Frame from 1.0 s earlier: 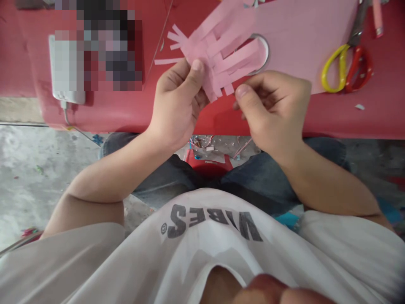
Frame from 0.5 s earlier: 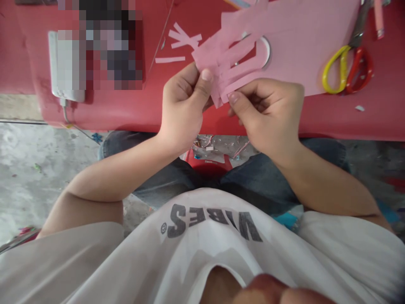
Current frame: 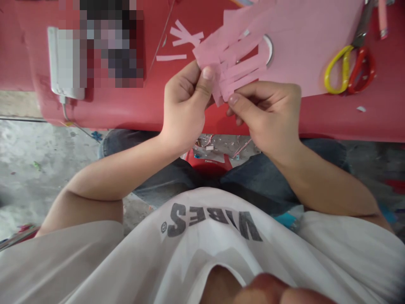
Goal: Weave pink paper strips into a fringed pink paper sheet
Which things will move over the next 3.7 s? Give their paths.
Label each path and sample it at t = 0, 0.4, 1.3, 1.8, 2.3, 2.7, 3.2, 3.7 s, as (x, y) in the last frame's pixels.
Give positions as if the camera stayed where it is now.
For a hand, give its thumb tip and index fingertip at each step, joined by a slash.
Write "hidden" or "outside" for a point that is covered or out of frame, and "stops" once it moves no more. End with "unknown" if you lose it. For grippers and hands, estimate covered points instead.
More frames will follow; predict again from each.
fringed pink paper sheet with woven strips: (229, 56) (230, 56) (234, 61) (234, 69) (252, 99) (253, 103) (254, 106) (253, 111)
left hand: (215, 60)/(222, 84) (222, 58)/(224, 82) (236, 86)/(236, 78) (234, 93)/(238, 85) (248, 121)/(249, 115) (248, 124)/(254, 113) (249, 128)/(253, 117) (245, 129)/(250, 123)
right hand: (228, 95)/(227, 105) (232, 96)/(231, 106) (235, 96)/(229, 104) (244, 87)/(242, 101) (268, 82)/(263, 75) (263, 94)/(277, 63) (255, 97)/(278, 64) (253, 97)/(272, 54)

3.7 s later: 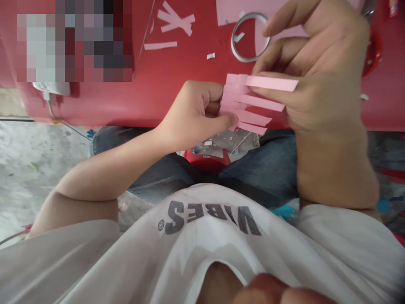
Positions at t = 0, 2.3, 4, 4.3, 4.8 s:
fringed pink paper sheet with woven strips: (248, 101) (234, 102) (237, 89) (237, 89) (234, 91)
left hand: (240, 122)/(245, 115) (241, 115)/(236, 106) (254, 100)/(227, 79) (248, 99)/(228, 70) (257, 106)/(239, 80)
right hand: (248, 86)/(267, 33) (254, 87)/(265, 71) (247, 80)/(237, 98) (260, 67)/(253, 93) (251, 70)/(250, 95)

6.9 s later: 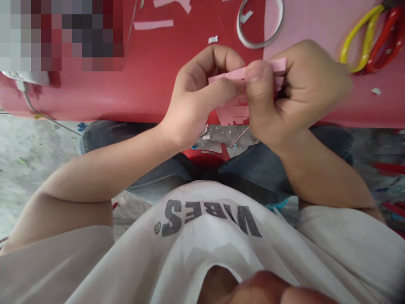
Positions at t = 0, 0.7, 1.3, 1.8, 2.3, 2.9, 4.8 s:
fringed pink paper sheet with woven strips: (242, 86) (243, 89) (246, 87) (259, 76) (262, 51) (242, 9) (272, 106)
left hand: (242, 80)/(239, 75) (244, 82)/(231, 76) (237, 82)/(234, 74) (250, 92)/(249, 90) (251, 68)/(243, 75) (238, 37)/(236, 29) (236, 111)/(242, 96)
right hand: (258, 63)/(254, 88) (260, 63)/(247, 88) (260, 63)/(247, 80) (289, 35)/(258, 72) unknown

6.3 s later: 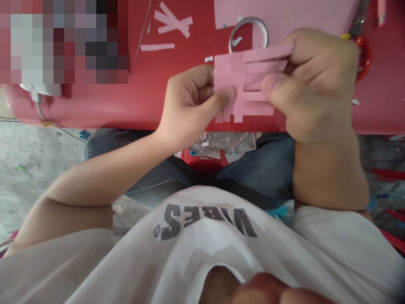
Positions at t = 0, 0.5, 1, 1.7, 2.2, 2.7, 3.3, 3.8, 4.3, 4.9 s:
fringed pink paper sheet with woven strips: (246, 83) (225, 49) (224, 49) (228, 51) (230, 52) (224, 53) (231, 68) (229, 67) (218, 52) (211, 45)
left hand: (240, 92)/(237, 89) (211, 60)/(219, 66) (208, 61)/(220, 66) (220, 64)/(223, 76) (223, 74)/(230, 66) (228, 73)/(226, 69) (236, 90)/(236, 79) (238, 94)/(226, 95) (221, 66)/(219, 75) (218, 64)/(217, 74)
right hand: (260, 77)/(266, 90) (225, 92)/(228, 99) (222, 95)/(224, 107) unknown

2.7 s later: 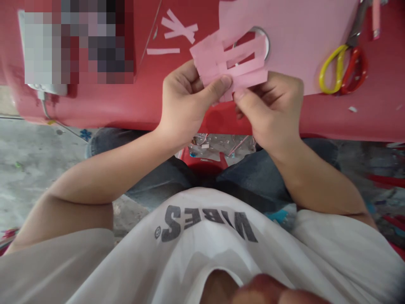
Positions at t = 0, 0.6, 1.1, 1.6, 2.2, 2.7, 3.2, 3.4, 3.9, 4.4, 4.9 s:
fringed pink paper sheet with woven strips: (229, 59) (235, 74) (233, 72) (223, 58) (217, 52) (188, 22) (210, 25) (214, 34) (212, 31) (215, 60) (214, 81)
thin white tape roll: (252, 49) (252, 49) (252, 49) (252, 49) (252, 49) (246, 34) (219, 91) (218, 96) (211, 97) (210, 100) hidden
left hand: (232, 78)/(231, 75) (239, 94)/(240, 84) (240, 98)/(230, 99) (226, 72)/(223, 80) (222, 69)/(221, 79) (193, 35)/(195, 36) (214, 44)/(214, 52) (215, 54)/(217, 59) (214, 51)/(212, 57) (221, 77)/(217, 79) (216, 95)/(216, 94)
right hand: (236, 87)/(236, 98) (241, 94)/(234, 84) (236, 99)/(229, 88) (243, 84)/(249, 66) unknown

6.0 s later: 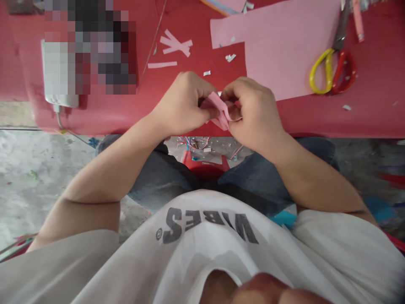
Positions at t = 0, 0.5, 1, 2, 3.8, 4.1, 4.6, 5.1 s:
fringed pink paper sheet with woven strips: (218, 111) (211, 93) (216, 110) (217, 96) (223, 134) (230, 145) (229, 143) (228, 138)
thin white tape roll: hidden hidden (216, 53) (190, 76) stops
small white piece of tape: hidden (255, 68) (241, 71) hidden (252, 78) (250, 77) (251, 70) (249, 71)
left hand: (216, 114)/(223, 119) (220, 98)/(216, 105) (217, 112)/(225, 110) (219, 118)/(218, 105) (223, 131)/(223, 138) (226, 154)/(237, 141) (222, 156)/(233, 138) (222, 146)/(228, 135)
right hand: (223, 109)/(222, 105) (264, 70)/(255, 72) (242, 72)/(244, 74) (252, 77)/(261, 65) (243, 89)/(268, 104) (244, 87)/(250, 94) (252, 82)/(245, 86) (243, 82)/(253, 78)

